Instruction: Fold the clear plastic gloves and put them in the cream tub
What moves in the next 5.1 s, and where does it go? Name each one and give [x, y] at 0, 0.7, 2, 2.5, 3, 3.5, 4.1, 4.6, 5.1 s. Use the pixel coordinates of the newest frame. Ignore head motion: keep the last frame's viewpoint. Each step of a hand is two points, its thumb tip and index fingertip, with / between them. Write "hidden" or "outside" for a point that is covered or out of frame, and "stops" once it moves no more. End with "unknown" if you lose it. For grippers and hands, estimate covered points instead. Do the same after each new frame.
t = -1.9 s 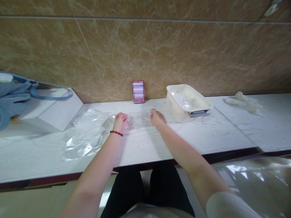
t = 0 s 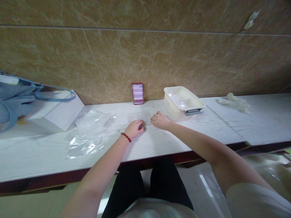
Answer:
clear plastic glove: [145, 118] [139, 112] [139, 120] [140, 118] [136, 113] [137, 117] [139, 115] [139, 118] [138, 119]
left hand: [144, 128]/[145, 123] [134, 108]/[138, 108] [130, 115]/[132, 113] [131, 118]/[132, 113] [127, 114]/[128, 109] [133, 114]/[132, 111] [131, 116]/[131, 110] [133, 119]/[133, 113] [134, 124]/[134, 112]

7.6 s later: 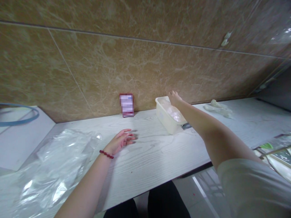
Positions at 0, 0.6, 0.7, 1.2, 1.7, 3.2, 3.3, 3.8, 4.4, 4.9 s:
clear plastic glove: hidden [167, 104] [167, 104] [167, 105] [167, 106] [170, 107] stops
left hand: [129, 134]/[131, 131] [129, 134]/[131, 131] [129, 134]/[131, 131] [129, 135]/[131, 131] [130, 134]/[131, 131] [163, 105]/[161, 109] [163, 105]/[161, 108] [167, 107]/[165, 108] [171, 106]/[164, 110] [169, 103]/[163, 109]

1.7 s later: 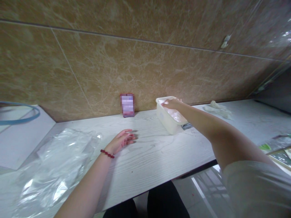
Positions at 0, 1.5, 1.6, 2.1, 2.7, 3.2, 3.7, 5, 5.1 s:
clear plastic glove: [167, 106] [171, 108] stops
left hand: [130, 134]/[132, 131] [164, 105]/[161, 109] [164, 105]/[161, 109] [168, 108]/[166, 108] [171, 107]/[164, 110] [169, 104]/[163, 109] [152, 98]/[154, 103] [86, 161]/[85, 159] [66, 172]/[67, 168]
right hand: [161, 104]/[165, 101] [174, 109]/[171, 105] [176, 110]/[174, 107] [179, 111]/[177, 110] [177, 111]/[174, 112] [176, 111]/[172, 110] [180, 104]/[176, 104] [162, 125]/[159, 125] [147, 136]/[144, 137]

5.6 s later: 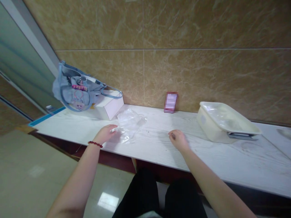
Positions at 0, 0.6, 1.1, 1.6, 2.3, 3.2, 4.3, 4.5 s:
clear plastic glove: hidden hidden hidden hidden [131, 127] [132, 128] [155, 126] [164, 121]
left hand: [117, 131]/[117, 127] [127, 144]/[129, 135] [129, 142]/[131, 138] [126, 131]/[127, 133] [124, 138]/[124, 137] [119, 136]/[119, 135] [109, 134]/[112, 133] [105, 133]/[108, 129]
right hand: [171, 135]/[169, 136] [173, 135]/[171, 135] [157, 137]/[155, 136] [135, 135]/[135, 130] [133, 135]/[133, 135] [138, 135]/[141, 135] [172, 120]/[172, 120] [178, 115]/[179, 115]

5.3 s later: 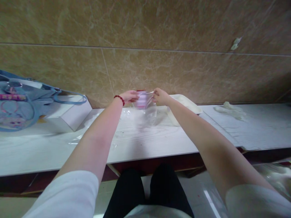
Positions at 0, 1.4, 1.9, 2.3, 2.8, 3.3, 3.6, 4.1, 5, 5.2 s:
clear plastic glove: [145, 108] [146, 126] [143, 126] [142, 124] [142, 125] [143, 125] [145, 125] [148, 125] stops
left hand: [140, 98]/[139, 95] [134, 132]/[135, 130] [127, 120]/[121, 117] [126, 117]/[128, 115] [129, 117]/[132, 114] [135, 126]/[137, 123] [136, 125]/[138, 121] [145, 121]/[145, 118] [147, 121]/[148, 115] [148, 124]/[149, 118]
right hand: [152, 94]/[152, 94] [153, 139]/[152, 136] [151, 131]/[149, 130] [146, 125]/[143, 123] [148, 126]/[142, 123] [151, 126]/[146, 127] [157, 119]/[154, 117] [157, 117]/[160, 116] [156, 121]/[153, 116] [155, 122]/[151, 117]

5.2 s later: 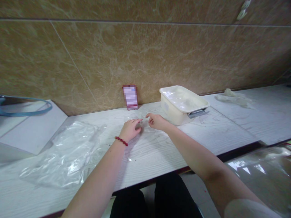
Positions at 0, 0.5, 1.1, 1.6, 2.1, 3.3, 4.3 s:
left hand: [141, 129]/[143, 120] [142, 129]/[145, 128] [140, 127]/[142, 128] [138, 128]/[141, 125] [139, 132]/[145, 130] [126, 120]/[129, 116] [140, 135]/[142, 127]
right hand: [151, 125]/[145, 119] [150, 125]/[146, 121] [152, 124]/[149, 124] stops

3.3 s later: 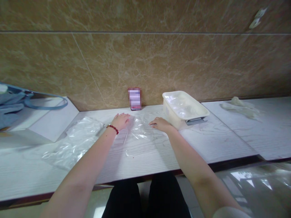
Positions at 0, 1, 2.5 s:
left hand: [129, 120]/[131, 117] [140, 136]/[142, 128] [129, 150]/[130, 150]
right hand: [152, 127]/[149, 124] [152, 127]/[150, 124] [154, 147]/[151, 140]

